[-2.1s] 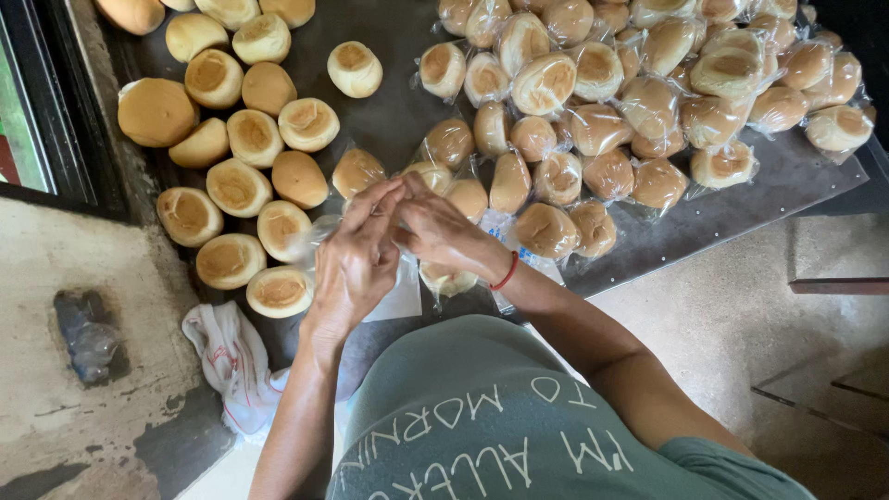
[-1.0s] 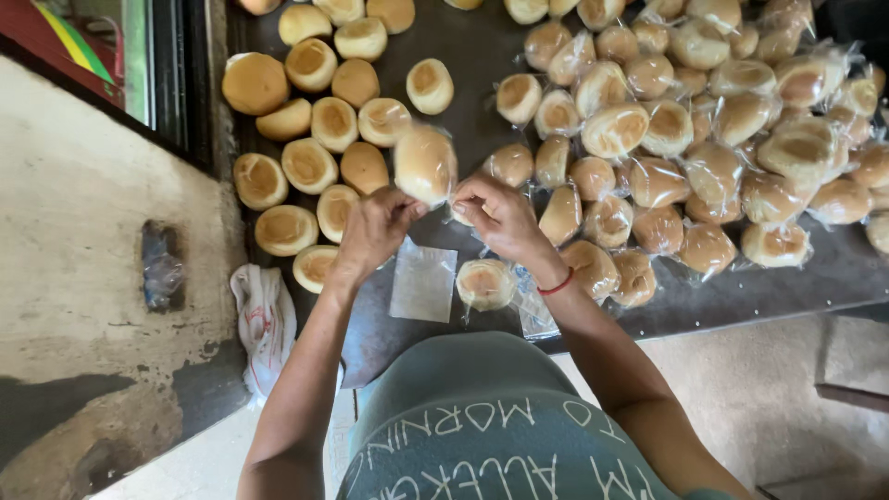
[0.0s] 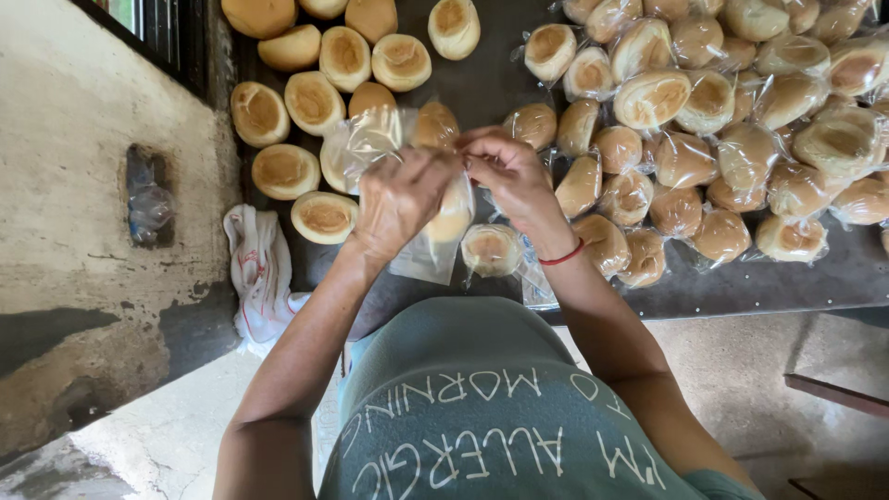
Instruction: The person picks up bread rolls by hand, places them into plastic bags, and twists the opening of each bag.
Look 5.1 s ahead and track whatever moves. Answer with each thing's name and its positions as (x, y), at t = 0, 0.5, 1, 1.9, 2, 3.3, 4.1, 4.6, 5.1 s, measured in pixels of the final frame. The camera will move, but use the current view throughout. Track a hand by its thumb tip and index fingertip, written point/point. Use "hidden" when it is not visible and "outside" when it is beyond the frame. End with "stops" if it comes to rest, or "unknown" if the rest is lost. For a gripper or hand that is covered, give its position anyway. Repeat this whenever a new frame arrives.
golden bread roll: (447, 211) (442, 192) (433, 190) (417, 186) stops
golden bread roll: (454, 26) (454, 26) (454, 26) (454, 26) (454, 26) (409, 129) (446, 209) (421, 86) (429, 201)
clear plastic bag: (446, 211) (441, 192) hidden hidden hidden (408, 190) stops
clear plastic bag: (368, 142) (407, 229) (431, 190) (409, 172) (422, 188) (394, 151) (445, 214) (423, 83) (428, 201)
left hand: (447, 169)/(454, 157) (417, 156)/(418, 158) (424, 161)/(414, 146) (393, 157)/(397, 157) (403, 149)/(408, 152) (395, 151)/(385, 74) (404, 149)/(406, 148) (404, 136)/(415, 134) (420, 164)/(422, 148)
right hand: (465, 163)/(460, 159) (466, 177)/(465, 174) (456, 163)/(452, 159) (412, 158)/(422, 127) (409, 145)/(415, 145) (431, 164)/(404, 102) (473, 137)/(467, 143) (430, 159)/(428, 157) (436, 143)/(434, 144)

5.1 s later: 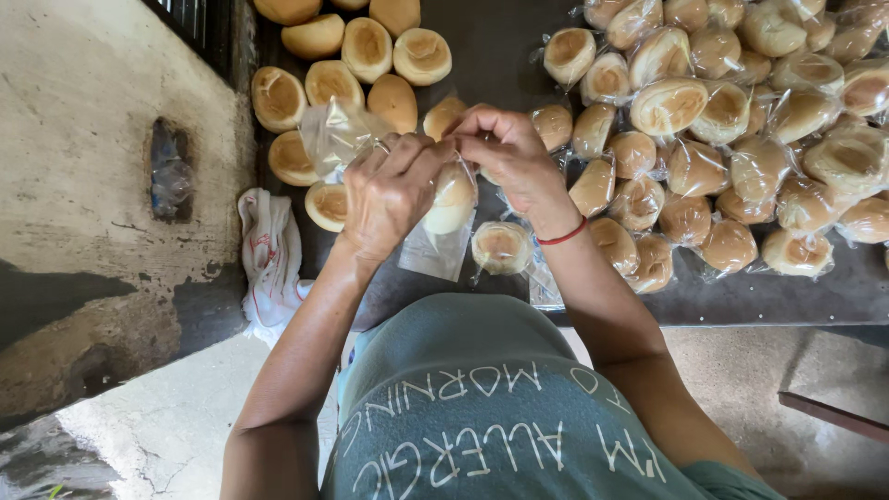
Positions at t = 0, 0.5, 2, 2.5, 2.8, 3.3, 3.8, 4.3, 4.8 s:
golden bread roll: (447, 199) (437, 189) (478, 195) stops
golden bread roll: (359, 139) (359, 139) (359, 139) (360, 142) (348, 140) (414, 88) (417, 121) (431, 111) (428, 176)
clear plastic bag: (447, 199) (437, 189) (478, 195) stops
clear plastic bag: (340, 136) hidden (438, 175) (331, 211) (303, 171) (370, 151) (375, 136) (394, 155) (423, 168)
left hand: (443, 160)/(448, 144) (429, 146)/(427, 144) (418, 170)/(421, 173) (292, 174)/(292, 180) (291, 203)/(313, 173) (397, 137)/(373, 66) (400, 160)/(394, 83) (399, 160)/(387, 66) (393, 140)/(399, 113)
right hand: (457, 141)/(455, 142) (453, 160)/(452, 156) (479, 133)/(491, 128) (387, 160)/(378, 138) (368, 156)/(347, 120) (422, 116)/(452, 44) (416, 161)/(404, 89) (436, 141)/(459, 74) (461, 144)/(459, 151)

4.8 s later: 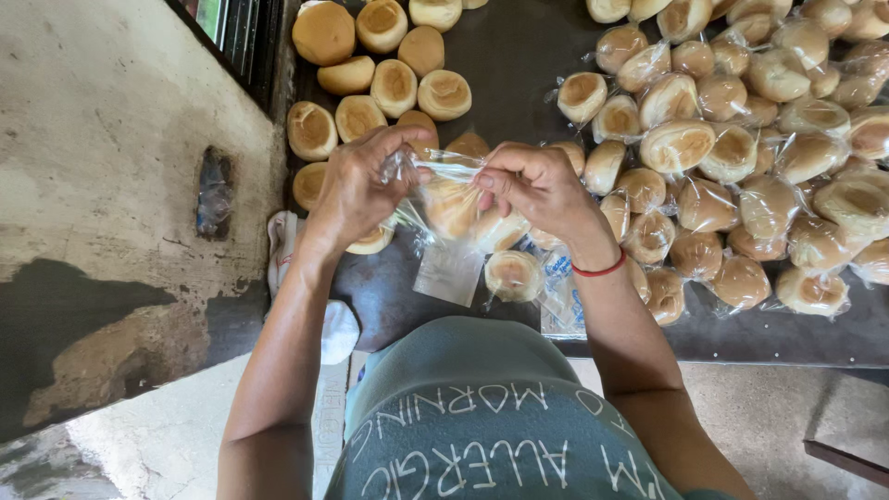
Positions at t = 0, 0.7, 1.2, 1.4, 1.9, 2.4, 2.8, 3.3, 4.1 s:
golden bread roll: (451, 204) (458, 195) (474, 231) (467, 231) (440, 218) (402, 248) (448, 275) stops
clear plastic bag: (447, 197) (458, 195) (471, 228) (467, 228) (440, 218) (400, 247) (448, 275) stops
clear plastic bag: hidden hidden hidden hidden hidden hidden (430, 196) (427, 197) (363, 182)
left hand: (417, 171)/(424, 148) (443, 178)/(441, 163) (465, 210)/(473, 204) (456, 203)/(457, 183) (431, 184)/(437, 179) (406, 191)/(402, 178) (428, 183)/(416, 155) (398, 174)/(405, 179) (342, 209)/(367, 190)
right hand: (481, 176)/(478, 183) (489, 164)/(486, 167) (465, 186)/(456, 182) (471, 175)/(467, 170) (443, 189)/(439, 168) (448, 244)/(448, 244) (452, 183)/(446, 178) (468, 162)/(485, 152) (400, 163)/(407, 113)

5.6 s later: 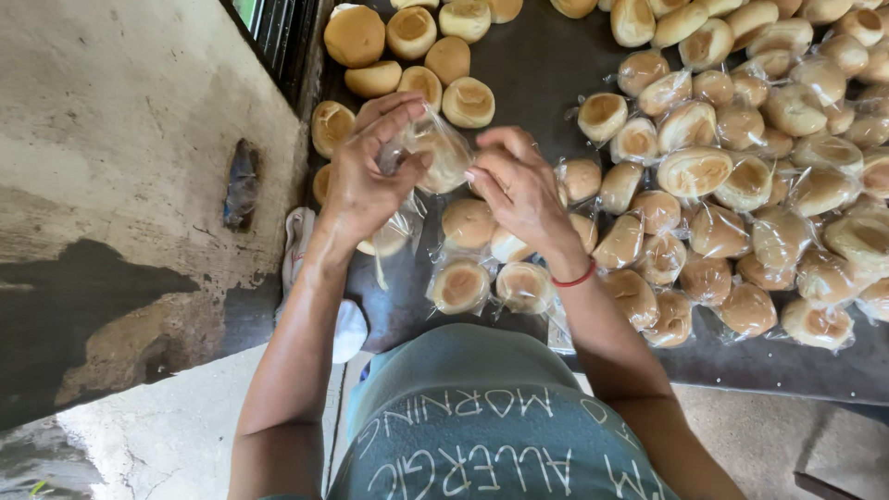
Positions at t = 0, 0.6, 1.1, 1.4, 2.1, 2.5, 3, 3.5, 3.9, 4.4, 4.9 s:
golden bread roll: (436, 156) (440, 190) (506, 175) (475, 119) (464, 213) (455, 221) (413, 235) (412, 270) stops
golden bread roll: (385, 236) (385, 236) (385, 236) (385, 236) (385, 236) (385, 236) (385, 236) (385, 236) (385, 236) (375, 223) (405, 171)
clear plastic bag: (431, 156) (441, 183) (511, 168) (479, 117) (465, 211) (455, 221) (413, 232) (412, 270) stops
clear plastic bag: hidden hidden hidden hidden (348, 153) (374, 215) (400, 277) (432, 148) (431, 166) (326, 226) (370, 237)
left hand: (417, 164)/(431, 102) (416, 173)/(412, 138) (446, 176)/(451, 171) (435, 158)/(445, 164) (449, 187)/(459, 170) (440, 186)/(441, 182) (396, 202)/(384, 177) (406, 156)/(407, 153) (403, 167)/(407, 170) (303, 215)/(294, 212) (383, 218)/(370, 182)
right hand: (467, 176)/(474, 156) (478, 191)/(487, 188) (516, 179)/(518, 182) (465, 186)/(465, 183) (466, 178)/(461, 177) (452, 198)/(453, 180) (440, 206)/(440, 212) (462, 177)/(457, 175) (471, 176)/(480, 159) (385, 254)/(363, 215) (432, 167)/(429, 142)

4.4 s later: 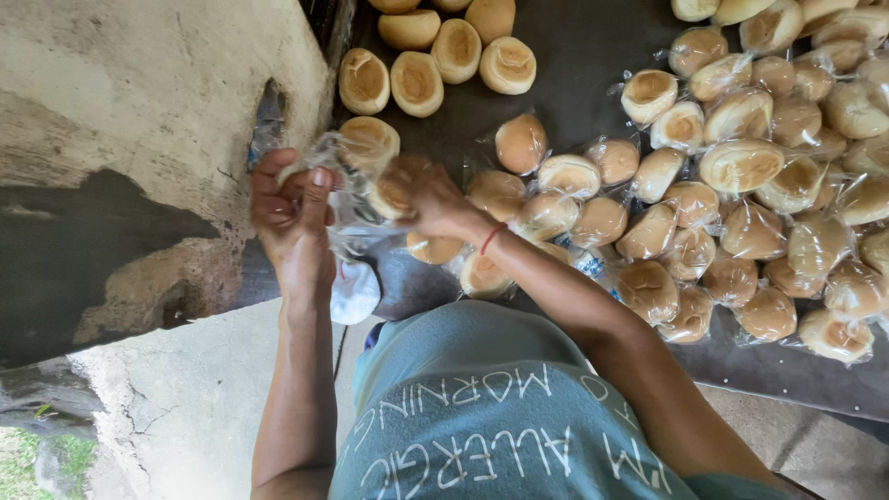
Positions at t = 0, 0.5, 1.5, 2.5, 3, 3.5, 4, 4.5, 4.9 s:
golden bread roll: (396, 190) (439, 141) (493, 266) (497, 246) (456, 243) (388, 219) (409, 192) stops
golden bread roll: (368, 142) (368, 142) (368, 142) (368, 142) (368, 142) (368, 142) (368, 142) (368, 142) (346, 113)
clear plastic bag: (347, 187) (388, 209) (484, 245) (495, 240) (455, 236) (388, 218) (409, 192) stops
clear plastic bag: hidden hidden hidden hidden hidden hidden (446, 165) (425, 193) (360, 199)
left hand: (323, 173)/(313, 167) (404, 186)/(394, 145) (441, 185)/(444, 168) (460, 190)/(470, 187) (434, 172)/(436, 166) (369, 176)/(366, 178) (423, 144)/(428, 126) (400, 182)/(398, 167) (350, 196)/(352, 178)
right hand: (398, 222)/(380, 179) (462, 137)/(460, 109) (487, 192)/(484, 203) (485, 178)/(473, 169) (446, 192)/(442, 175) (415, 193)/(415, 194) (476, 153)/(467, 154) (439, 170)/(443, 171) (358, 145)/(332, 118)

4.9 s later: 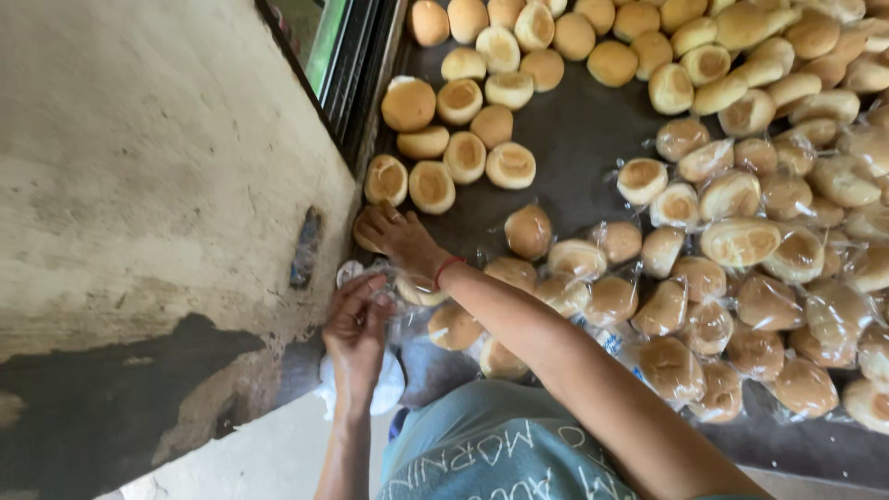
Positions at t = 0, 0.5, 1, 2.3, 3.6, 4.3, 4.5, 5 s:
golden bread roll: (372, 228) (449, 247) (464, 282) (470, 239) (427, 267) (359, 255) stops
clear plastic bag: (389, 299) (418, 280) (445, 285) (471, 235) (426, 266) (359, 255) stops
left hand: (380, 297)/(380, 281) (444, 284)/(421, 247) (437, 283)/(444, 243) (452, 273)/(445, 277) (402, 235)/(407, 242) (480, 327)/(472, 296) (482, 286)/(467, 271) (456, 267)/(492, 278)
right hand: (384, 247)/(360, 228) (450, 246)/(443, 217) (457, 299)/(447, 249) (480, 292)/(479, 289) (449, 280)/(447, 277) (493, 341)/(498, 317) (493, 339)/(496, 321) (537, 284)/(541, 287)

